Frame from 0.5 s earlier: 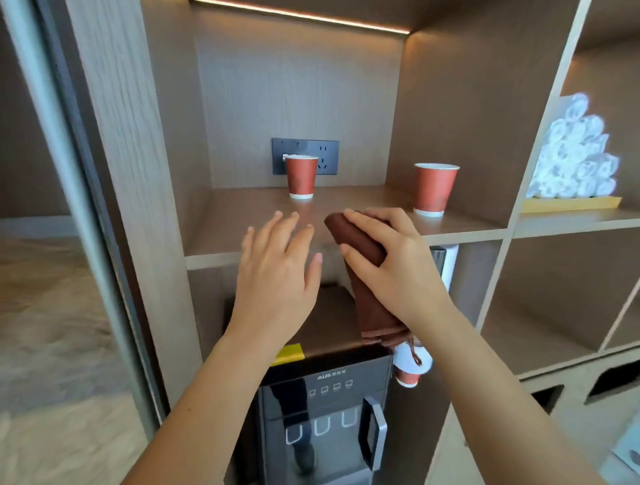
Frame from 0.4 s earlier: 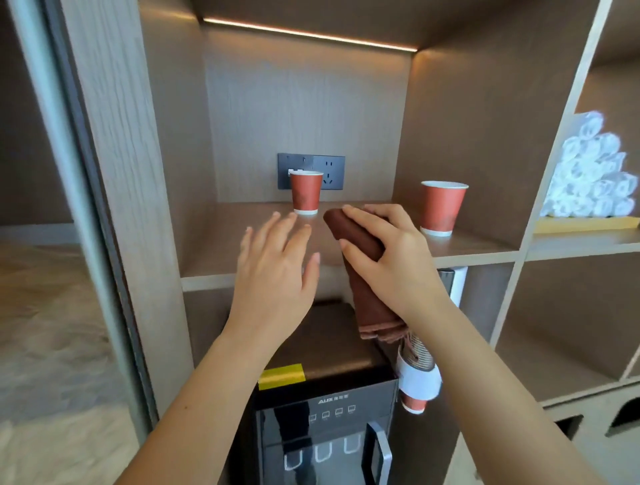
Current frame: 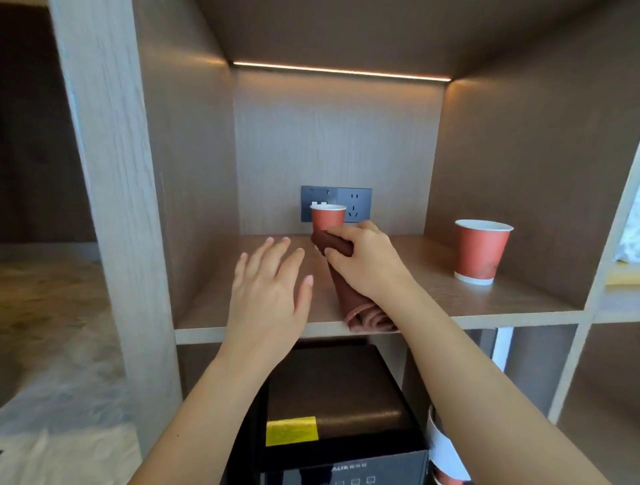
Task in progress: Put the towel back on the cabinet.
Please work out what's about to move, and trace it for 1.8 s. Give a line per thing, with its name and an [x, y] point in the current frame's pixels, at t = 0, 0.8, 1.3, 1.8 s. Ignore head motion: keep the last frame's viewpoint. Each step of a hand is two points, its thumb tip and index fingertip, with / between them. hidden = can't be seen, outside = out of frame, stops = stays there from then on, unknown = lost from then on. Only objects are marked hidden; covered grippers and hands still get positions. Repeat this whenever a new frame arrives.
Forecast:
rolled brown towel: [352, 285] [353, 292] [266, 285] [219, 281]
left hand: [304, 280]/[295, 254] [288, 307]/[280, 285] [225, 345]/[218, 320] [195, 352]/[195, 324]
right hand: [326, 248]/[321, 225] [367, 327]/[351, 267] [268, 302]/[262, 259] [213, 297]/[221, 258]

